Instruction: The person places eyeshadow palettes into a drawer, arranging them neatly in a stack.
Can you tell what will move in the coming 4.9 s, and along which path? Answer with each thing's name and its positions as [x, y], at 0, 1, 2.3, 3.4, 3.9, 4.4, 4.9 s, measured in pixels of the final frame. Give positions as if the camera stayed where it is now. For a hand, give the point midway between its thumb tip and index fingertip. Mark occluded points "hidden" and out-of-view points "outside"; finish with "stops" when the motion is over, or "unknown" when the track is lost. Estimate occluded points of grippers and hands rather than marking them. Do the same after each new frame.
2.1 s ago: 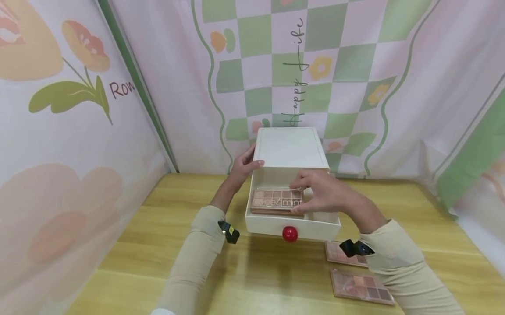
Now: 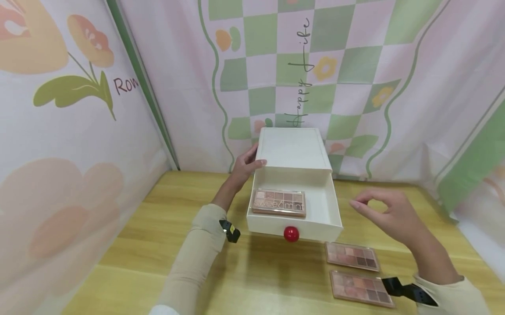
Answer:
right hand: [365, 207] [378, 232] [376, 254] [376, 259] [377, 260] [378, 257] [380, 258]

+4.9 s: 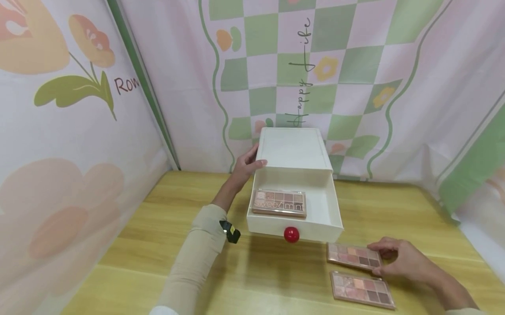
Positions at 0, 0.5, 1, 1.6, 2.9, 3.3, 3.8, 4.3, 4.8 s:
pink eyeshadow palette: [354, 256] [359, 248] [366, 237] [372, 223] [376, 203] [365, 199] [346, 195] [330, 194] [313, 193]
right hand: [381, 259] [389, 250] [394, 240] [403, 227] [410, 208] [400, 204] [379, 200] [362, 199] [344, 197]

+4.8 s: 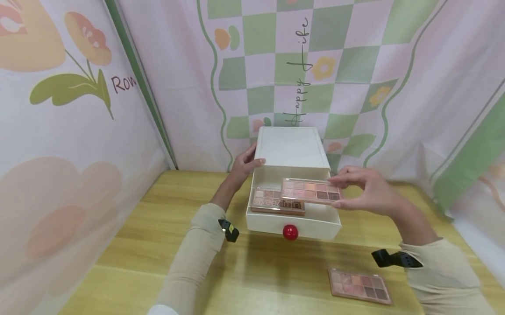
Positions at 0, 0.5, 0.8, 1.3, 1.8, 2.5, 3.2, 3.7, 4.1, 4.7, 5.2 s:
pink eyeshadow palette: [311, 192] [301, 190] [297, 189] [283, 193] [280, 195] stops
right hand: [341, 195] [330, 192] [325, 192] [312, 195] [307, 197] [306, 200] [325, 192] [352, 202] [370, 227] [386, 251] [386, 266]

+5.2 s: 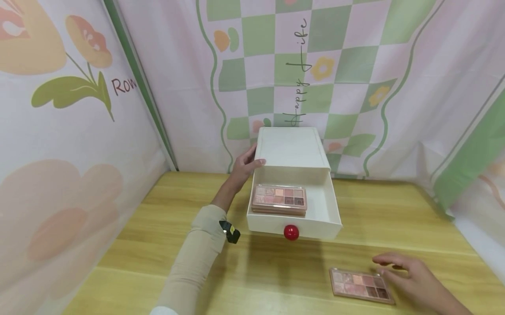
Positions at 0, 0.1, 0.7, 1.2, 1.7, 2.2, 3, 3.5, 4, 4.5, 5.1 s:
pink eyeshadow palette: [362, 286] [362, 286] [361, 286] [361, 286] [362, 286] [363, 284] [382, 258] [393, 238] [390, 224] [377, 212] [354, 200]
right hand: [386, 266] [386, 268] [389, 284] [385, 288] [385, 289] [388, 288] [411, 262] [427, 245] [423, 230] [408, 217] [384, 205]

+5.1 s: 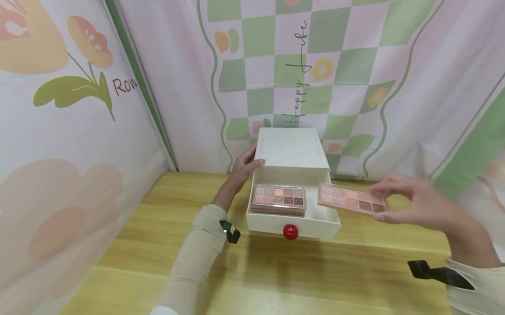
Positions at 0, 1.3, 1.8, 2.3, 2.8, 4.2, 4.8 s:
pink eyeshadow palette: [353, 199] [303, 190] [290, 190] [279, 191] stops
right hand: [382, 205] [329, 193] [315, 193] [303, 195] [303, 195] [318, 226] [302, 246]

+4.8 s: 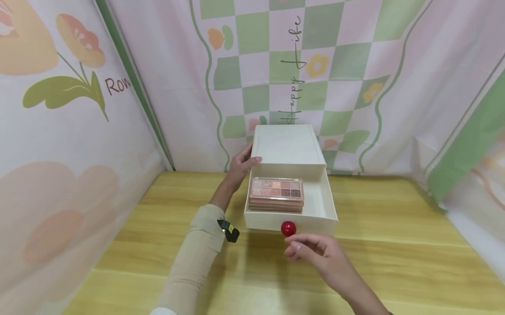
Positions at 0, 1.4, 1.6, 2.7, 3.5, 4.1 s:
white drawer with red knob: [290, 207] [291, 204] [291, 202] [289, 190] [288, 180] [287, 177]
eyeshadow palette with lettered lid: [275, 206] [276, 202] [276, 201] [276, 187] hidden hidden
pink eyeshadow palette: [276, 201] [276, 198] [276, 197] [276, 184] hidden hidden
pink eyeshadow palette: [276, 189] [276, 185] [276, 184] [276, 174] [276, 167] hidden
right hand: [300, 242] [292, 224] [293, 221] [292, 206] [291, 186] [290, 177]

